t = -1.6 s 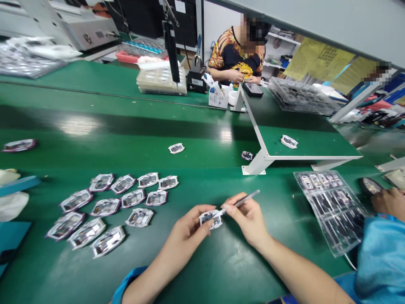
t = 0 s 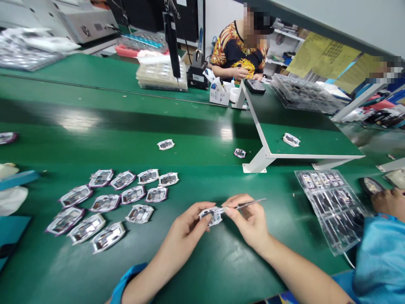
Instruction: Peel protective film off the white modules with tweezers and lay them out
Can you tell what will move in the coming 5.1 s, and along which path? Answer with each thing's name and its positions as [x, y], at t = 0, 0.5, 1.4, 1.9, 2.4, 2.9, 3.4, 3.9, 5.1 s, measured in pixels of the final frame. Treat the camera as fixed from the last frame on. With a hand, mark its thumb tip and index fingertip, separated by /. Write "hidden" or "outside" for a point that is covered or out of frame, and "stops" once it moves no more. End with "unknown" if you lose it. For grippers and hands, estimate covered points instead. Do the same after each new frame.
metal tweezers: [245, 204] [245, 203] [245, 202] [245, 205] [244, 202] [245, 205] [244, 213] [242, 205] [242, 202]
left hand: [215, 215]/[217, 207] [216, 215]/[217, 209] [216, 219]/[217, 209] [217, 218]/[217, 208] [217, 218]/[217, 209] [217, 218]/[217, 208] [214, 211]/[215, 208] [211, 207]/[217, 208] [216, 219]/[219, 210]

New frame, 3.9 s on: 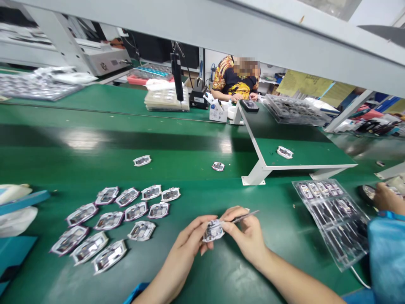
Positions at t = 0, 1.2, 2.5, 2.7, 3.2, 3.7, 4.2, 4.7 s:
white module: [213, 231] [215, 230] [210, 233] [210, 235] [207, 238] stops
metal tweezers: [241, 217] [242, 214] [241, 219] [240, 219] [243, 234] [243, 227] [240, 221] [240, 227]
left hand: [211, 220]/[218, 221] [217, 233]/[219, 223] [211, 219]/[216, 225] [211, 220]/[215, 228] [211, 223]/[213, 229] stops
right hand: [224, 222]/[225, 222] [226, 220]/[229, 218] [226, 223]/[229, 220] [226, 223]/[228, 222] [223, 237]/[224, 236] [225, 230]/[225, 231] [224, 227]/[225, 226] [224, 231]/[224, 232]

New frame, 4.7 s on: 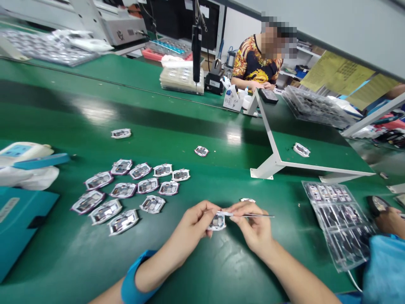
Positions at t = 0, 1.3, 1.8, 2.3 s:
white module: [217, 221] [219, 212] [216, 152] [216, 152]
metal tweezers: [250, 215] [252, 211] [245, 221] [242, 226]
left hand: [220, 209]/[221, 216] [226, 219]/[220, 210] [206, 153]/[198, 134] [200, 159]/[194, 151]
right hand: [233, 217]/[234, 217] [236, 210]/[236, 210] [232, 219]/[232, 222] [228, 224]/[229, 226]

